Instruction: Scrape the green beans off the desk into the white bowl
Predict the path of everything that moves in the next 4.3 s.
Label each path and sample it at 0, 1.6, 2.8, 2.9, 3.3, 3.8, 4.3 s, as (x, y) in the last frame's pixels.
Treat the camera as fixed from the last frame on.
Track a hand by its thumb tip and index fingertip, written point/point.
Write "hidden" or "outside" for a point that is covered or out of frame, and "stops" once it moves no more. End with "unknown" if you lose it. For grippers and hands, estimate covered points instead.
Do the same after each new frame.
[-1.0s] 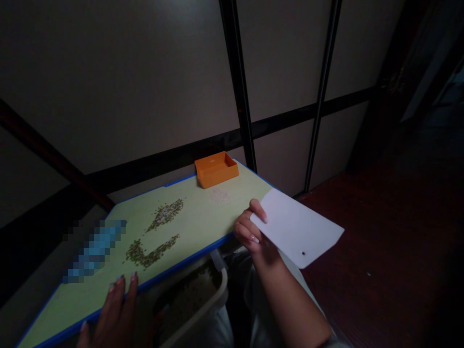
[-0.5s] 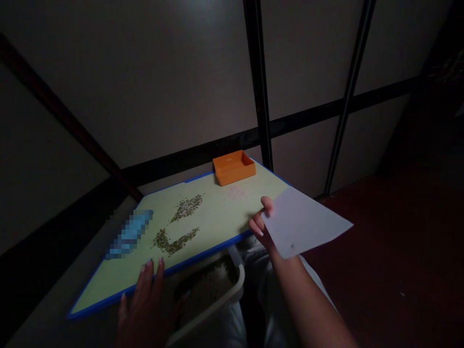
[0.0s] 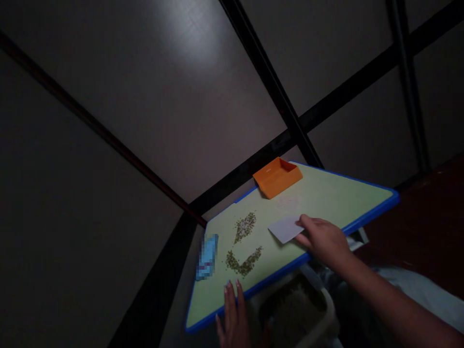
white plastic scraper: (287, 229) (290, 222) (285, 222) (294, 208) (284, 214) (266, 212) (265, 217)
left hand: (258, 321)/(238, 286) (265, 316)/(241, 283) (268, 314)/(244, 281) stops
right hand: (296, 232)/(298, 229) (300, 221)/(301, 217) (302, 220)/(300, 223) (312, 211)/(306, 207) (297, 216)/(299, 209) (273, 214)/(273, 194) (273, 218)/(262, 202)

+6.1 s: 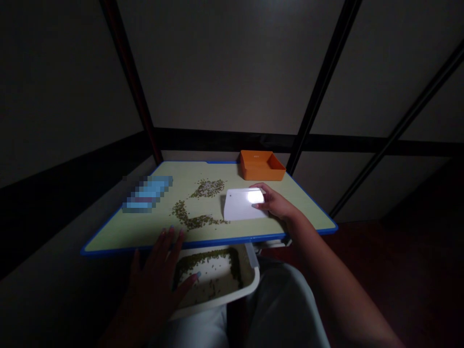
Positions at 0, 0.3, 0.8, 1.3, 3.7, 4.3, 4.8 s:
white plastic scraper: (244, 204) (255, 203) (252, 206) (254, 201) (257, 190) (255, 191) (256, 194)
right hand: (254, 208)/(252, 190) (263, 208)/(263, 188) (261, 209)/(260, 189) (262, 205)/(266, 186) (264, 194)/(268, 181) stops

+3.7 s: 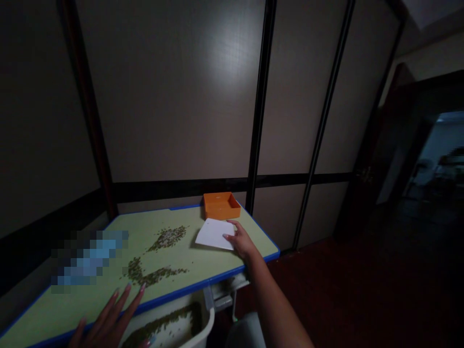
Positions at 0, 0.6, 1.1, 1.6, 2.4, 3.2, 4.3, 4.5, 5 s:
white plastic scraper: (217, 234) (215, 235) (216, 238) (218, 237) (218, 238) (217, 239) (216, 244) stops

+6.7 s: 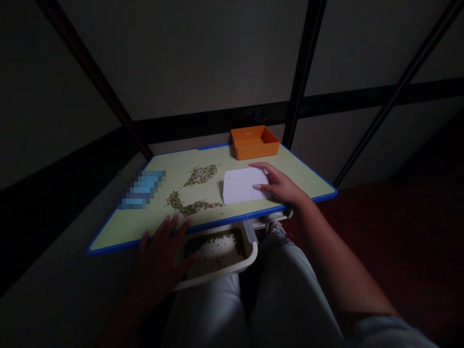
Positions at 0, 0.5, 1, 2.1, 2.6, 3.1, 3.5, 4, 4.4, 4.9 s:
white plastic scraper: (246, 185) (245, 188) (242, 190) (226, 198) (235, 196) (237, 200) (235, 198) (230, 200) (230, 203) (243, 182)
right hand: (255, 189)/(249, 168) (255, 190)/(249, 169) (251, 193)/(244, 173) (236, 203)/(231, 181) (244, 199)/(241, 179) (245, 203)/(243, 182) (244, 201)/(243, 180) (240, 205)/(236, 182) (240, 208)/(236, 186) (249, 183)/(258, 166)

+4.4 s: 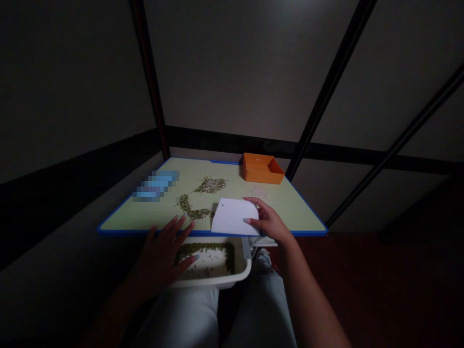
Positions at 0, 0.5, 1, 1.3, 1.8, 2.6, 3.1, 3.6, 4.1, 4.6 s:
white plastic scraper: (236, 217) (250, 201) (257, 208) (256, 215) (252, 213) (255, 209) (250, 210) (258, 202) (250, 203) (249, 206)
left hand: (193, 253)/(193, 226) (191, 254)/(192, 226) (184, 257)/(190, 227) (182, 253)/(191, 225) stops
right hand: (245, 222)/(244, 203) (256, 203)/(265, 190) (267, 211)/(274, 195) (267, 219)/(266, 204) (263, 218)/(263, 205) (265, 215)/(267, 204) (262, 216)/(262, 207) (266, 211)/(264, 212) (259, 210)/(258, 214) (258, 210)/(256, 212)

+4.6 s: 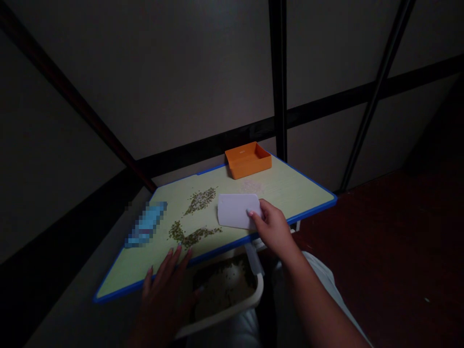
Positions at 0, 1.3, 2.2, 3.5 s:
white plastic scraper: (239, 211) (240, 207) hidden (261, 260)
white rectangular bowl: (221, 287) (221, 287) (221, 287) (249, 288)
left hand: (190, 284)/(187, 253) (191, 285)/(189, 256) (186, 294)/(182, 267) (264, 330)/(259, 328)
right hand: (250, 211)/(250, 214) (258, 217)/(245, 211) unknown

